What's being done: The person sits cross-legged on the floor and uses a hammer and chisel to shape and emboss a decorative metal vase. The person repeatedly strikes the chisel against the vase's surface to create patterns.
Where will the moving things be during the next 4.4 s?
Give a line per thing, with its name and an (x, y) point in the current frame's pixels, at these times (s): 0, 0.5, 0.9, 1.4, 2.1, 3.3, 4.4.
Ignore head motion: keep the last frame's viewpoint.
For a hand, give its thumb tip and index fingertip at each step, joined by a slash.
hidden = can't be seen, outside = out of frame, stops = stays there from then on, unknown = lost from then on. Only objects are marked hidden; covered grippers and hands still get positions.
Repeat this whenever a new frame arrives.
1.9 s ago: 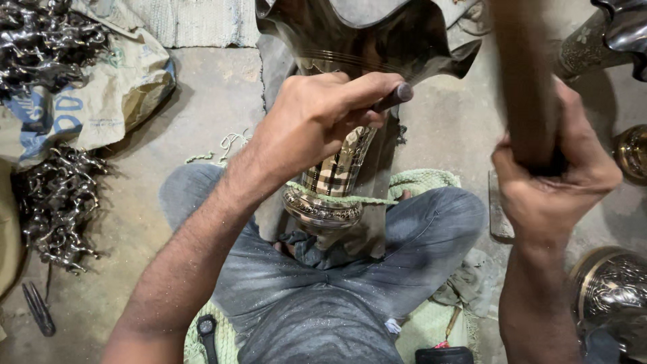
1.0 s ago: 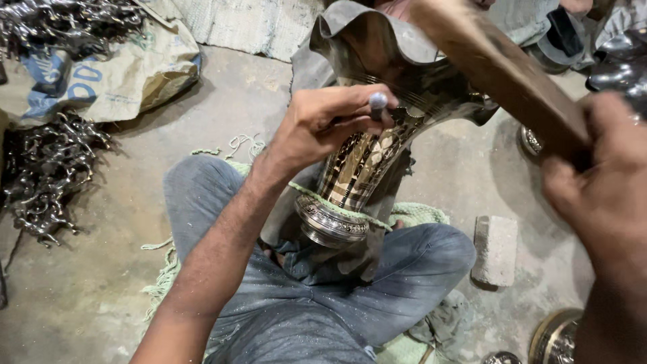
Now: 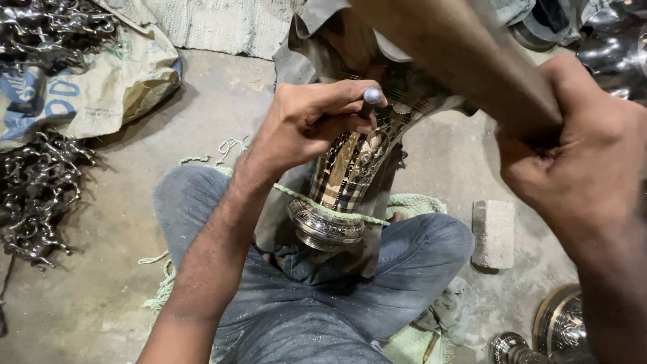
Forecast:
wooden striking stick: (460, 51) (440, 85) (458, 98) (517, 108) (441, 67) (423, 104) (443, 92)
small metal chisel: (368, 104) (369, 106) (370, 105) (372, 103) (371, 103) (367, 113) (382, 110)
left hand: (363, 119)/(373, 95) (361, 120)/(374, 96) (356, 120)/(367, 107) (367, 118)/(382, 87) (370, 114)/(385, 88) (364, 118)/(375, 103) (379, 123)/(387, 94)
right hand: (515, 123)/(525, 91) (521, 114)/(532, 101) (534, 116)/(539, 110) (511, 120)/(527, 104) (510, 137)/(520, 110) (527, 131)/(523, 126) (502, 151)/(517, 137)

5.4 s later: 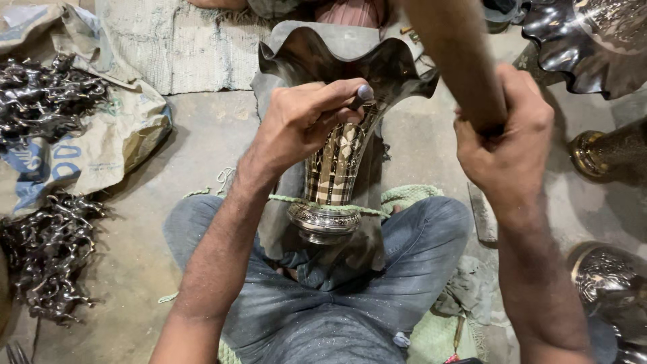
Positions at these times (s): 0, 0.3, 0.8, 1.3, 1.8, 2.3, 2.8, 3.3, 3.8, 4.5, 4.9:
wooden striking stick: (455, 51) (404, 91) (577, 94) (516, 192) (485, 169) (469, 122) (428, 113) (417, 107) (425, 111) (491, 123) (434, 112)
small metal chisel: (359, 100) (356, 108) (367, 100) (327, 52) (390, 101) (380, 99) (374, 97) (372, 100) (375, 98) (380, 94) (379, 94)
left hand: (356, 115)/(360, 90) (356, 118)/(362, 93) (359, 111)/(370, 85) (332, 76)/(333, 31) (379, 109)/(395, 83) (369, 106)/(388, 80) (355, 97)/(383, 76) (363, 102)/(385, 79) (363, 104)/(381, 80) (372, 106)/(381, 80) (372, 109)/(384, 80)
right hand: (472, 119)/(472, 96) (474, 109)/(475, 94) (498, 114)/(503, 107) (452, 210)/(465, 209) (439, 220)/(447, 210) (468, 174)/(493, 143) (460, 170)/(472, 166) (459, 166)/(475, 159) (460, 159)/(473, 157) (463, 160)/(480, 149) (460, 162)/(477, 149)

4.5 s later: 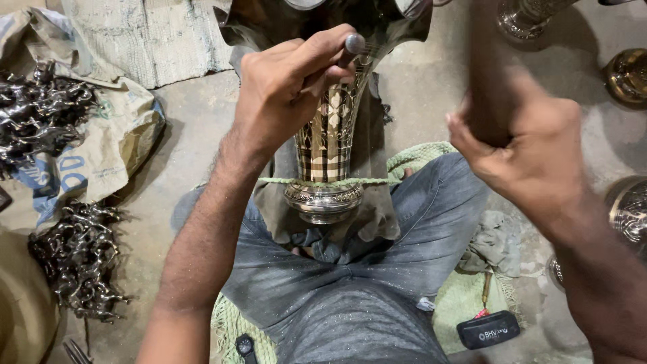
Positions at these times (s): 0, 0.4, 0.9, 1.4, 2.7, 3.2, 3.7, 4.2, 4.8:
wooden striking stick: (490, 61) (421, 61) (468, 54) (415, 55) (443, 60) (491, 69) (489, 65) (416, 54) (496, 35)
small metal chisel: (349, 52) (348, 52) (350, 56) (347, 60) (378, 58) (372, 53) (370, 56) (364, 63) (269, 7)
left hand: (344, 68)/(345, 34) (344, 71)/(347, 33) (342, 73)/(349, 34) (344, 71)/(348, 40) (361, 65)/(383, 39) (353, 69)/(370, 30) (351, 67)/(370, 35) (350, 71)/(367, 39) (261, 0)/(269, 24)
right hand: (462, 114)/(481, 96) (460, 116)/(479, 97) (465, 122)/(481, 97) (480, 112)/(483, 76) (460, 115)/(466, 102) (455, 110)/(468, 82) (455, 106)/(462, 88) (464, 98)/(477, 84) (434, 77)/(454, 53)

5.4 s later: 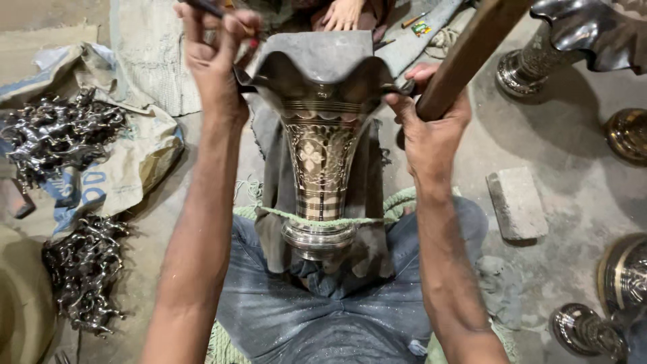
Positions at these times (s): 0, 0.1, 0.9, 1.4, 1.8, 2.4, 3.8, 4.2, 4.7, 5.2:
wooden striking stick: (470, 53) (444, 43) (566, 101) (504, 22) (401, 39) (295, 87) (324, 91) (314, 103) (344, 56) (346, 65)
small metal chisel: (214, 12) (227, 30) (252, 109) (298, 106) (303, 117) hidden hidden hidden (296, 123) (310, 124)
engraved metal vase with wavy rim: (323, 147) (324, 144) (340, 143) stops
left hand: (235, 21)/(220, 1) (231, 27)/(220, 5) (261, 114)/(241, 94) (314, 115)/(297, 92) (321, 127)/(303, 99) (321, 129)/(306, 108) (319, 130)/(312, 117) (317, 133)/(312, 122) (314, 133)/(299, 118) (318, 131)/(306, 108)
right hand: (390, 93)/(411, 77) (383, 95)/(406, 69) (489, 177)/(493, 167) (505, 119)/(520, 100) (484, 50)/(477, 23) (413, 69)/(394, 41) (420, 72)/(402, 47) (416, 73)/(408, 47) (451, 65)/(446, 38) (455, 57)/(441, 25)

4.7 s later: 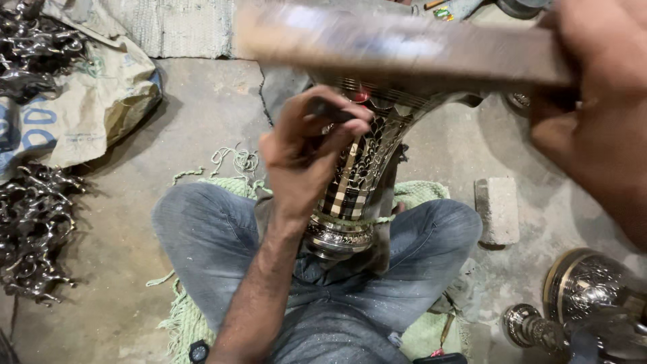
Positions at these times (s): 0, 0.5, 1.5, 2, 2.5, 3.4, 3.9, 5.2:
wooden striking stick: (414, 49) (412, 59) (338, 123) (372, 109) (295, 113) (503, 231) (586, 180) (524, 118)
small metal chisel: (336, 111) (357, 118) hidden hidden hidden (392, 101) (432, 141) (431, 128)
left hand: (351, 126)/(343, 108) (361, 127)/(362, 100) (351, 137)/(350, 126) (356, 135)/(359, 123) (354, 140)/(354, 135) (387, 125)/(422, 84) (411, 140)/(448, 138) (411, 136)/(455, 121)
right hand: (532, 94)/(549, 67) (536, 86)/(547, 51) (496, 107)/(506, 87) (477, 96)/(490, 80) (493, 108)/(499, 91) (433, 242)/(444, 243) (480, 226)/(496, 218) (489, 184)/(510, 175)

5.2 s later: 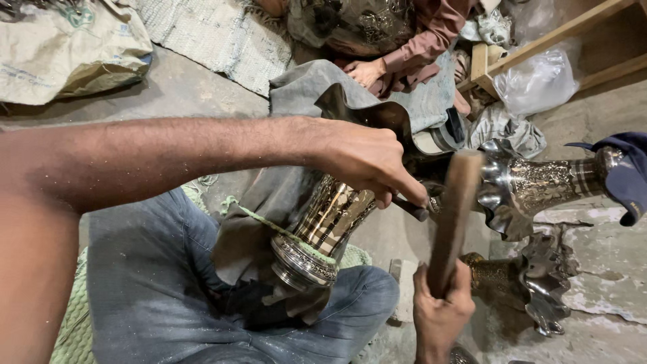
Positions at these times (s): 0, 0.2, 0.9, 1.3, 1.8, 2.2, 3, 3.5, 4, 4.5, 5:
wooden striking stick: (453, 222) (442, 227) (503, 270) (499, 266) (453, 238) (477, 215) (475, 213) (489, 164) (418, 170) (460, 164) (412, 170)
small metal chisel: (407, 206) (405, 207) (401, 204) (399, 205) (398, 202) (400, 203) (400, 170) (390, 167) (381, 166) (380, 167) (369, 170)
left hand: (392, 207)/(425, 208) (388, 210)/(424, 207) (385, 206)/(420, 206) (382, 208)/(418, 208) (380, 203)/(413, 201) (385, 202)/(415, 202) (392, 173)/(418, 173) (378, 176)/(401, 155) (374, 176)/(395, 157) (367, 173)/(392, 157) (363, 166)/(380, 160)
right hand: (421, 265)/(436, 261) (419, 273)/(427, 268) (422, 262)/(433, 270) (424, 259)/(436, 267) (432, 260)/(443, 255) (438, 258)/(453, 257) (435, 258)/(454, 251) (464, 226)/(481, 214) (461, 229)/(467, 212) (460, 222)/(470, 207) (466, 216)/(474, 203)

